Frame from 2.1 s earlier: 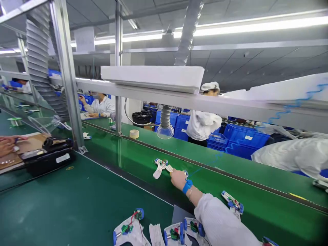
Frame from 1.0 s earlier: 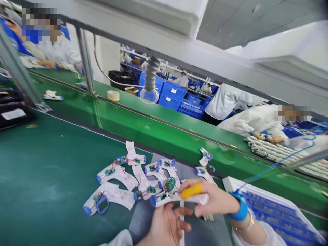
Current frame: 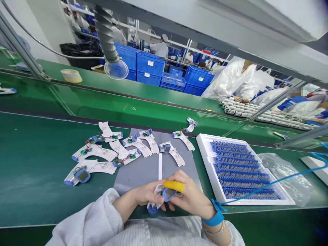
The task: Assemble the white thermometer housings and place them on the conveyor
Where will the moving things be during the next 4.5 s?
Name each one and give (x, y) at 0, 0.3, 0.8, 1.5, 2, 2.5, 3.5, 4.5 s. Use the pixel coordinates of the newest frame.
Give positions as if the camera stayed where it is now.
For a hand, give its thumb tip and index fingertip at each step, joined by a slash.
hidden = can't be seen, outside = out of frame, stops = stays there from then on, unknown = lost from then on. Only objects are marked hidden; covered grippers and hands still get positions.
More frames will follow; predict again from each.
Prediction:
white thermometer housing with blue display: (158, 197) (157, 187) (157, 188) (157, 189) (157, 175) (160, 170) (159, 171) (161, 173)
left hand: (164, 203)/(174, 190) (163, 185)/(170, 176) (164, 182)/(170, 179) (168, 179)/(170, 180) (163, 174)/(164, 164) (170, 187)/(163, 166) (165, 182)/(163, 167) (159, 165)/(160, 163)
right hand: (170, 194)/(164, 187) (171, 186)/(167, 176) (170, 186)/(169, 178) (168, 175)/(166, 175) (171, 170)/(168, 167) (165, 174)/(163, 175) (164, 175)/(163, 176) (215, 154)/(217, 156)

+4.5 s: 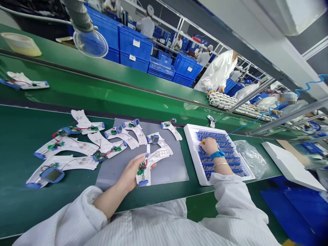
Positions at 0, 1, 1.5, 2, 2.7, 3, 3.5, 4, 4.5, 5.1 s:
white thermometer housing with blue display: (150, 164) (147, 161) (144, 162) (144, 158) (199, 115) stops
white thermometer housing with blue display: (172, 128) (172, 128) (172, 128) (172, 128) (170, 127) (145, 167) (143, 174) (142, 176) stops
small blue plastic trigger: hidden (155, 165) (152, 161) (150, 159) hidden hidden hidden hidden hidden hidden
left hand: (147, 156)/(149, 154) (152, 162)/(147, 152) (152, 163)/(146, 152) (149, 158)/(141, 151) (144, 153)/(146, 155) (141, 153)/(152, 152) (149, 167)/(155, 162) (147, 168)/(155, 161) (149, 168)/(156, 162) (151, 169)/(156, 164)
right hand: (201, 142)/(202, 144) (154, 169)/(156, 160) (154, 166)/(152, 160) (159, 144)/(157, 148) (174, 136)/(175, 132) (159, 161)/(153, 151) (158, 170)/(149, 167) (156, 170)/(151, 163) (156, 169)/(153, 159) (157, 169)/(153, 163)

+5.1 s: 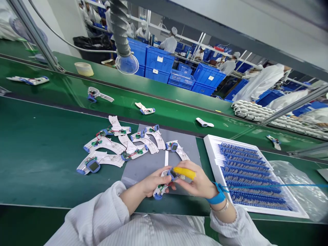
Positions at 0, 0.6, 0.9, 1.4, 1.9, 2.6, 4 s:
white thermometer housing with blue display: (163, 183) (165, 179) (169, 168) (171, 173) (170, 175) (170, 173) (166, 169)
left hand: (172, 177)/(176, 172) (172, 173)/(175, 167) (177, 185)/(174, 164) (177, 186)/(176, 169) (167, 163)/(170, 165) (166, 162)/(168, 163) (172, 171)/(164, 155)
right hand: (178, 178)/(174, 171) (180, 173)/(178, 172) (179, 171)/(175, 175) (174, 179)/(170, 177) (230, 159)/(230, 160) (225, 155)/(224, 155) (173, 175)/(171, 167)

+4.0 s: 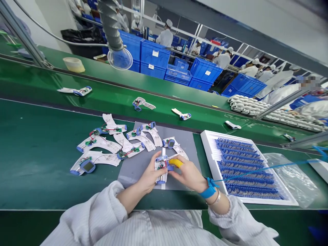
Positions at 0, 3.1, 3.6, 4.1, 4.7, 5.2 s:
white thermometer housing with blue display: (163, 166) hidden hidden (210, 125) stops
white thermometer housing with blue display: (75, 91) (75, 91) (88, 81) (131, 113) (181, 182) (179, 158)
white thermometer housing with dangling blue display: hidden (64, 124) (47, 133) stops
right hand: (170, 171)/(168, 164) (76, 115)/(74, 116) (96, 91)/(96, 87) (147, 115)/(143, 115) (185, 165)/(181, 162) (178, 178)/(177, 169)

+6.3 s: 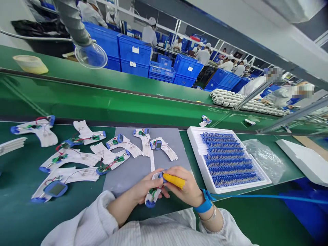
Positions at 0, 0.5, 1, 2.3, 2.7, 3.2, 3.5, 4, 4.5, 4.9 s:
white thermometer housing with blue display: (155, 189) (157, 190) (161, 180) (161, 173) (161, 175) (160, 177) (159, 172) (157, 173) stops
left hand: (163, 178)/(167, 174) (170, 187)/(170, 180) (169, 185)/(168, 169) (169, 188)/(165, 171) (169, 191)/(166, 173) (168, 189)/(166, 172) (163, 170)/(161, 161) (159, 165)/(159, 163) (158, 164)/(158, 164) (159, 164)/(159, 165)
right hand: (166, 184)/(164, 174) (169, 178)/(168, 177) (175, 176)/(172, 174) (166, 179)/(165, 179) (165, 180)/(165, 180) (164, 180)/(164, 182) (176, 166)/(173, 160) (172, 167)/(168, 166) stops

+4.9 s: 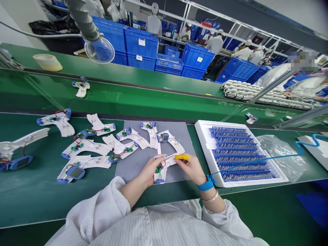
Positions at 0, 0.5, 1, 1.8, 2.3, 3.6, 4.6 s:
left hand: (167, 156)/(166, 157) (167, 155)/(167, 157) (166, 156)/(166, 158) (163, 154)/(161, 154) (167, 159)/(164, 152) (169, 161)/(158, 145) (167, 162)/(159, 149)
right hand: (177, 160)/(174, 159) (178, 159)/(175, 159) (178, 159)/(175, 160) (216, 146)/(216, 148) unknown

